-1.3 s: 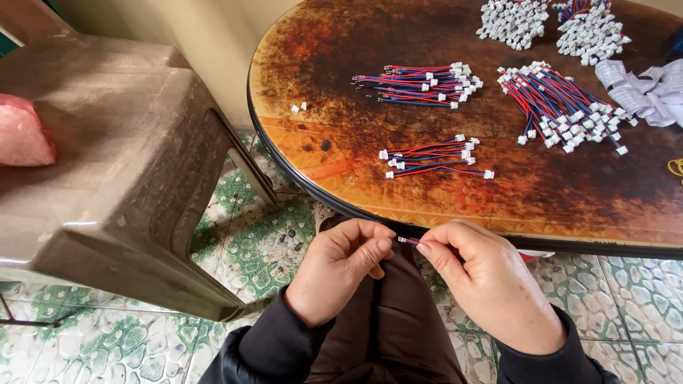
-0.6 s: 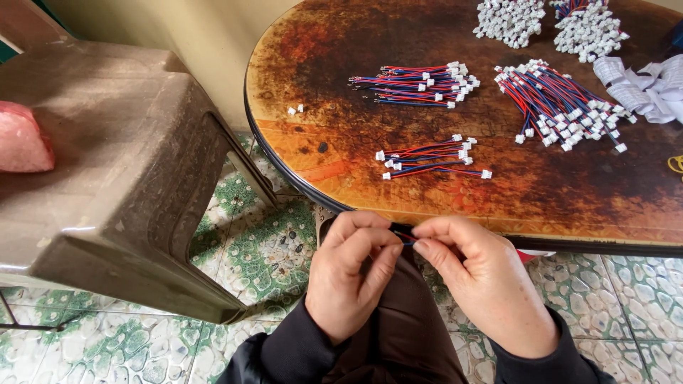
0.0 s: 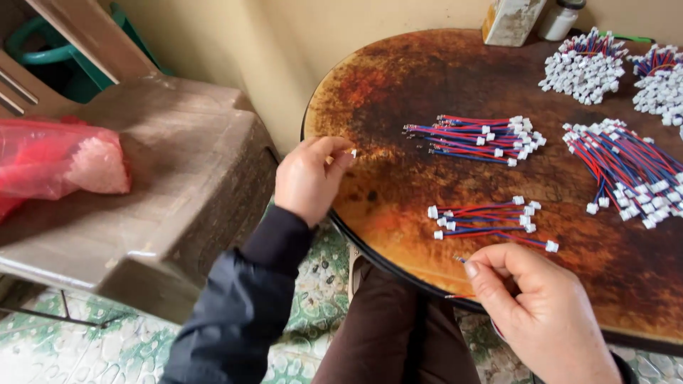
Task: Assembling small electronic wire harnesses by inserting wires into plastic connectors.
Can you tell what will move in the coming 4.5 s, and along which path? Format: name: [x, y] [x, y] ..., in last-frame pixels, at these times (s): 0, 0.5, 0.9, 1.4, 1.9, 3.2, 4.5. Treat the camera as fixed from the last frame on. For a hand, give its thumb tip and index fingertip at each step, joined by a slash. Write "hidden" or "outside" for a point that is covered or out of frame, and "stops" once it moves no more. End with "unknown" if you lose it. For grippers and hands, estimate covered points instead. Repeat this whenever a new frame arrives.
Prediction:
red and blue wire pair: [470, 279] [467, 270] [469, 298] [460, 343] [452, 336] [449, 341] [446, 343]
small white plastic connector: [383, 204] [412, 234] [437, 260] [440, 320] hidden [428, 317] hidden
left hand: [347, 157]/[348, 149] [349, 158]/[348, 161] [427, 259]/[442, 250] [430, 312]/[439, 304] [437, 319]/[443, 321] [419, 315]/[429, 306] [430, 322]/[436, 317]
right hand: [474, 271]/[471, 276] [472, 263]/[468, 266] [474, 287]/[477, 296] [469, 335]/[466, 340] [462, 330]/[458, 335] [456, 334]/[457, 341] [455, 334]/[460, 350]

